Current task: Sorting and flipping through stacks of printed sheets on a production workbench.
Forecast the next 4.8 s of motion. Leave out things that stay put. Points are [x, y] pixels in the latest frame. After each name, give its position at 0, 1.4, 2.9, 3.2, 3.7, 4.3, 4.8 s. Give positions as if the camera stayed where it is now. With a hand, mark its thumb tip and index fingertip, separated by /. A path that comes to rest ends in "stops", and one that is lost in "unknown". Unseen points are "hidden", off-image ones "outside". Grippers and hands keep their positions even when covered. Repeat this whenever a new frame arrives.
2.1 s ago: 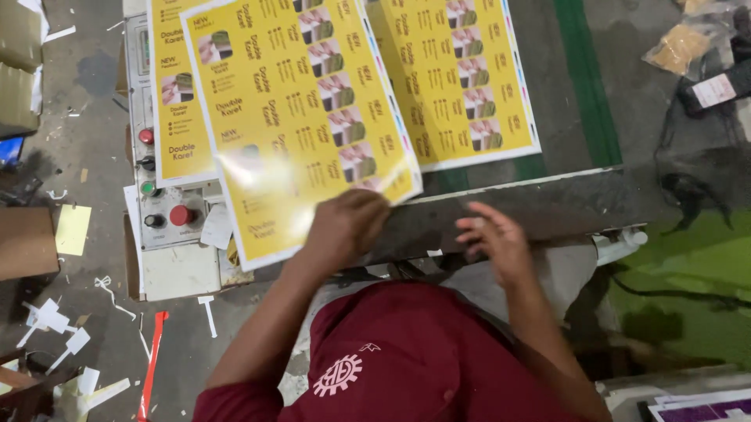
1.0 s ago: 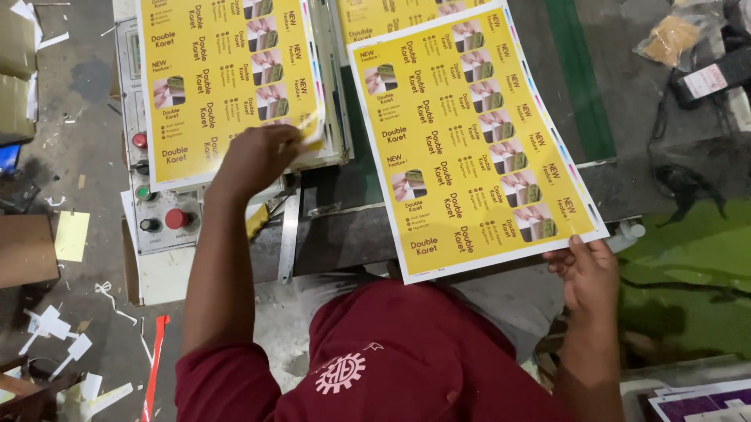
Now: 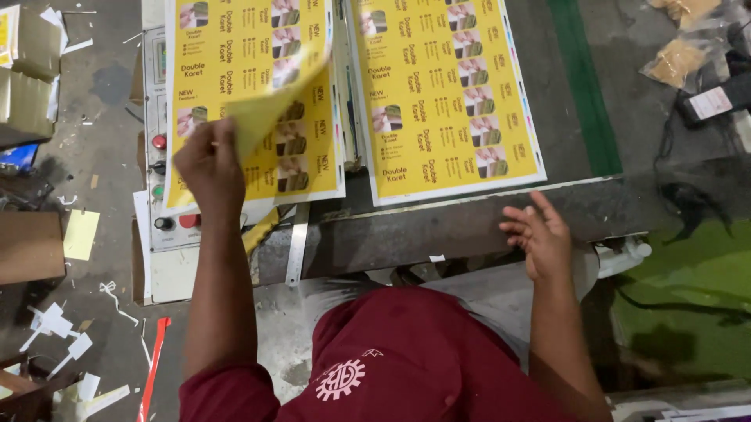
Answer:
yellow printed sheet: [241, 70] [475, 145] [463, 40] [463, 40] [463, 40] hidden hidden
yellow printed sheet: [296, 147] [249, 79] [353, 147] [438, 144] [473, 148] [448, 109] [467, 54]
yellow printed sheet: hidden hidden [196, 83] [196, 83] [235, 77] [246, 114] [334, 128]
left hand: [226, 118]/[235, 132] [299, 169]/[296, 165] [389, 208]/[388, 201] [322, 174]/[310, 140] [279, 131]/[278, 135] [326, 169]/[326, 170] [425, 223]/[420, 223]
right hand: [531, 211]/[536, 194] [552, 243]/[549, 242] [478, 217]/[473, 212] [550, 229]/[546, 224] [561, 242]/[558, 241] [520, 194]/[516, 190] [453, 234]/[443, 217]

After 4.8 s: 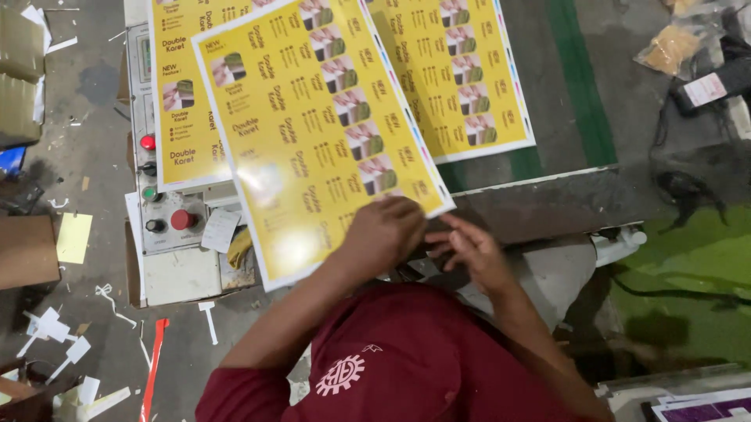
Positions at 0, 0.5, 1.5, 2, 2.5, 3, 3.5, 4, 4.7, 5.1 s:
yellow printed sheet: [319, 135] [398, 140] [456, 133] [442, 69] [442, 69] [442, 69] [442, 69] hidden hidden hidden
yellow printed sheet: [182, 94] [182, 94] [233, 76] [217, 73] [331, 136] [442, 136] [474, 140] [447, 115] outside outside
yellow printed sheet: hidden hidden hidden hidden [186, 94] [186, 94] [242, 76] [236, 81] [344, 140] [404, 151]
left hand: [424, 223]/[419, 223] [337, 163]/[335, 158] [262, 124]/[261, 128] [257, 136]/[260, 142] [441, 241]/[431, 229] [309, 186]/[303, 154] [294, 152]/[292, 153] [268, 131]/[263, 140] [441, 230]/[433, 227] [310, 172]/[288, 156]
right hand: [453, 233]/[443, 216] [532, 217]/[529, 205] [549, 236]/[548, 226] [527, 207]/[535, 190] [450, 224]/[442, 218] [555, 227]/[552, 222] [571, 243]/[564, 235] [534, 199]/[533, 190] [450, 224]/[435, 220] [504, 220]/[501, 212]

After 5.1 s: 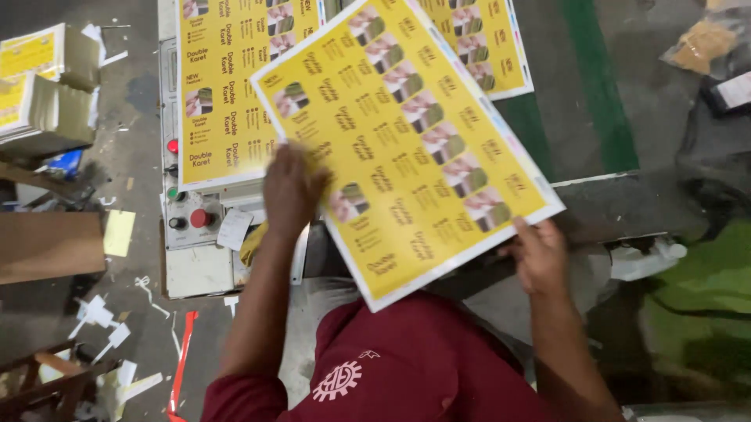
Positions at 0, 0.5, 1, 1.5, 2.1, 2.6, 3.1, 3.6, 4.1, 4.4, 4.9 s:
yellow printed sheet: [405, 147] [444, 141] [389, 162] [375, 132] [224, 6] [224, 6] [224, 6] [224, 6] [224, 6] [224, 6] hidden
yellow printed sheet: [229, 88] [229, 88] [229, 88] [204, 97] [169, 119] [327, 188] [439, 138] [411, 109] [366, 58] stops
yellow printed sheet: hidden hidden hidden hidden [131, 137] [131, 137] [131, 137] [169, 134] [180, 180] [280, 189] [430, 129]
left hand: [324, 170]/[302, 154] [262, 191]/[244, 164] [253, 183]/[240, 167] [262, 162]/[260, 165] [256, 164]/[257, 170] [410, 268]/[410, 241] [308, 180]/[297, 156] [303, 172]/[301, 172] [366, 214]/[367, 211] [419, 239]/[408, 231] [322, 166]/[287, 134]
right hand: [519, 220]/[517, 213] [578, 215]/[570, 209] [534, 224]/[529, 216] [494, 174]/[496, 164] [435, 224]/[433, 208] [446, 240]/[442, 231] [530, 224]/[529, 216] [504, 189]/[505, 180] [446, 212]/[445, 197] [444, 214]/[443, 209] [550, 208]/[552, 200]

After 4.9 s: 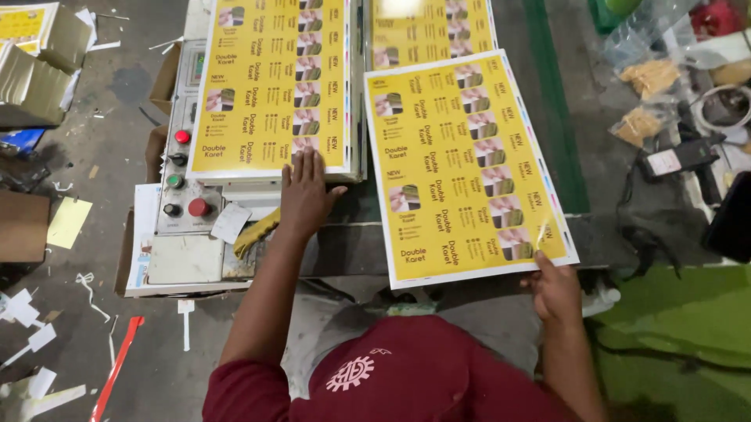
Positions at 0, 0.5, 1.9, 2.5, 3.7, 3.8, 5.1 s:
yellow printed sheet: [467, 166] [464, 175] [489, 73] [489, 73] hidden hidden hidden
yellow printed sheet: [276, 82] [309, 94] [426, 172] [473, 186] [467, 107] stops
yellow printed sheet: hidden hidden [276, 94] [291, 97] [354, 143] [363, 160] [469, 174]
yellow printed sheet: hidden hidden hidden hidden [250, 98] [250, 98] [300, 95]
left hand: [345, 188]/[316, 155] [317, 153]/[310, 155] [349, 186]/[353, 178] [326, 177]/[329, 171] [422, 234]/[415, 232] [435, 248]/[429, 243] [318, 154]/[309, 161]
right hand: [539, 253]/[540, 247] [522, 261]/[521, 261] [516, 254]/[511, 249] [547, 279]/[542, 278] [439, 252]/[430, 242] [440, 247]/[429, 243] [529, 272]/[526, 269]

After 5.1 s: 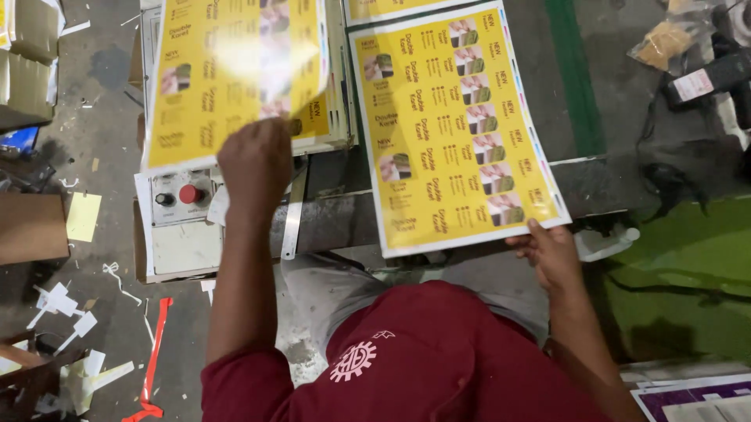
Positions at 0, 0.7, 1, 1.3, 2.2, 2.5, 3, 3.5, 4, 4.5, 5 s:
yellow printed sheet: [455, 129] [443, 52] [443, 52] [443, 52] [443, 52] hidden hidden hidden hidden hidden hidden
yellow printed sheet: [237, 64] [293, 123] [333, 141] [400, 141] [453, 136] [444, 110] [460, 39] [460, 39] hidden hidden hidden
yellow printed sheet: hidden [174, 68] [174, 68] [174, 68] [247, 59] [260, 90] [327, 122] [405, 134] [432, 150] [425, 136] [386, 6]
yellow printed sheet: hidden hidden hidden hidden hidden hidden [205, 62] [205, 62] [218, 116] [210, 104] [204, 125]
left hand: [287, 125]/[278, 135] [394, 205]/[393, 204] [442, 229]/[434, 221] [326, 156]/[324, 145] [299, 143]/[300, 142] [324, 161]/[326, 160] [431, 216]/[424, 217] [333, 148]/[333, 141] [314, 131]/[298, 128] [294, 142]/[292, 142] [338, 188]/[338, 181]
right hand: [533, 223]/[530, 220] [461, 219]/[459, 205] [448, 217]/[443, 212] [519, 215]/[514, 211] [536, 233]/[534, 231] [520, 198]/[519, 189] [449, 222]/[441, 212] [523, 214]/[520, 210] [567, 237]/[565, 229] [546, 232]/[544, 227] [531, 215]/[539, 202]

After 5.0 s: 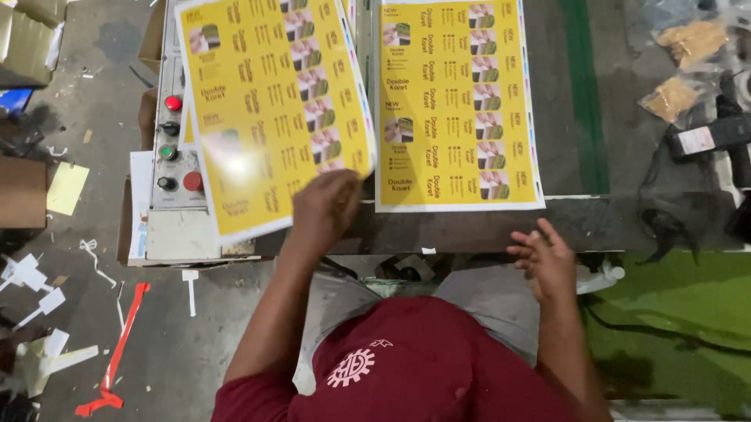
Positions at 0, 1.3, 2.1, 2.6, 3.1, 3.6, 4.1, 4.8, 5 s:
yellow printed sheet: [276, 111] [479, 168] [458, 125] [492, 62] [492, 62] [492, 62] [492, 62] hidden hidden
yellow printed sheet: hidden [265, 52] [275, 95] [350, 134] [418, 150] [490, 168] [473, 152] [484, 78] [484, 78]
yellow printed sheet: hidden hidden hidden [246, 61] [246, 61] [294, 53] [324, 72] [356, 117] [377, 141]
left hand: [354, 188]/[356, 181] [309, 124]/[310, 130] [323, 165]/[328, 165] [429, 222]/[426, 222] [344, 157]/[346, 147] [320, 134]/[317, 127] [317, 154]/[314, 157] [387, 212]/[387, 206] [449, 241]/[445, 236]
right hand: [537, 235]/[544, 223] [576, 265]/[578, 253] [531, 220]/[535, 211] [447, 237]/[439, 224] [522, 236]/[515, 231] [577, 264]/[569, 259] [546, 257]/[541, 259] [477, 241]/[474, 227] [454, 234]/[433, 232]

